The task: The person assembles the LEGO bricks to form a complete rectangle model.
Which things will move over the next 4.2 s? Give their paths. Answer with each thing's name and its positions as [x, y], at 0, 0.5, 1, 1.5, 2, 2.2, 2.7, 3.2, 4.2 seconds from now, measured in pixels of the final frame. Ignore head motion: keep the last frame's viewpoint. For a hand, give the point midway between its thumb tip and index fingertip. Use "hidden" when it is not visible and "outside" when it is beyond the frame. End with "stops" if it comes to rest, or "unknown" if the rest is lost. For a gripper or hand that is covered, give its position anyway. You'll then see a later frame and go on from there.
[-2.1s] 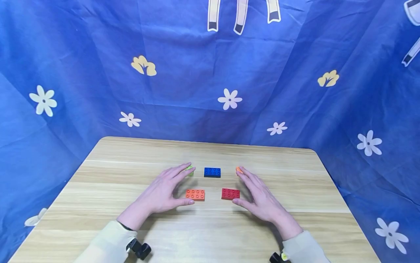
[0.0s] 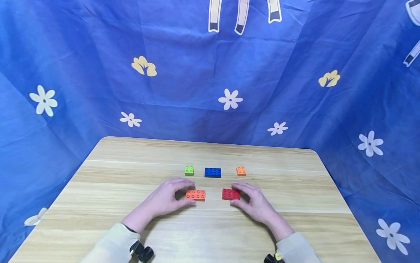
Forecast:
long red brick: [231, 194] [231, 194] [229, 192] [230, 193] [228, 194] [228, 193] [226, 193] [225, 193] [221, 191]
right hand: [221, 195] [220, 193] [219, 192] [218, 194] [216, 194] [216, 194] [214, 194] [213, 193] [209, 191]

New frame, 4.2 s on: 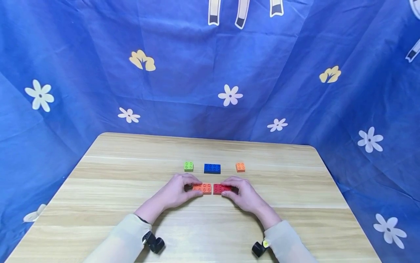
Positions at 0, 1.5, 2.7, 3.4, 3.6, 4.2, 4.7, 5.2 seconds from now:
long blue brick: [212, 169] [212, 169] [212, 169] [213, 166] [214, 166] [213, 173] [213, 180] [213, 185]
right hand: [210, 190] [209, 189] [203, 169] [203, 167] [204, 167] [203, 174] [203, 180] [203, 186]

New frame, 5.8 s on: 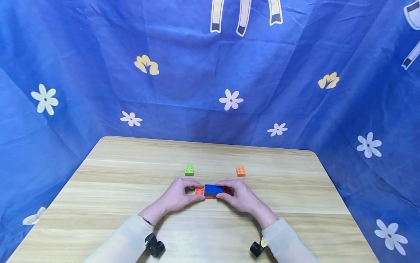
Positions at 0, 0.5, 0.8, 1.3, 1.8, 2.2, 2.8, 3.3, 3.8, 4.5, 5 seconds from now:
right hand: [204, 192] [204, 192] [204, 191] [204, 192] [203, 189] [203, 190] [205, 189] [212, 186] [227, 175] [230, 171] [228, 171]

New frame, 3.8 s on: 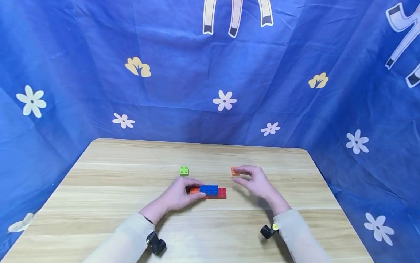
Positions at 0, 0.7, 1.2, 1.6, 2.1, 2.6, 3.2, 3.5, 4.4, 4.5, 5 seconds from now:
small orange square brick: [235, 172] [235, 171] [236, 171] [236, 171] [234, 174] [230, 180] [225, 186] [223, 187] [224, 192] stops
right hand: [222, 176] [225, 171] [223, 172] [223, 173] [221, 175] [216, 182] [210, 188] [209, 189] [210, 192] stops

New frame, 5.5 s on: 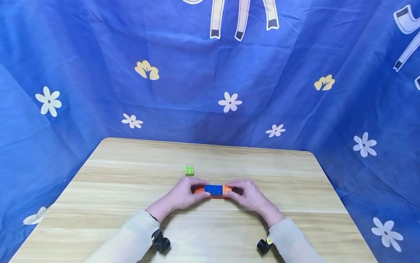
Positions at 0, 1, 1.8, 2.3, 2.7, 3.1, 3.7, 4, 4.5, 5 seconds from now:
small green square brick: [190, 171] [190, 171] [190, 171] [190, 171] [190, 171] [189, 169] [189, 168] [190, 169] [193, 175] [200, 186]
left hand: [199, 191] [199, 191] [191, 178] [184, 170] [182, 168] [181, 168] [181, 168] [182, 170] [186, 177] [193, 187]

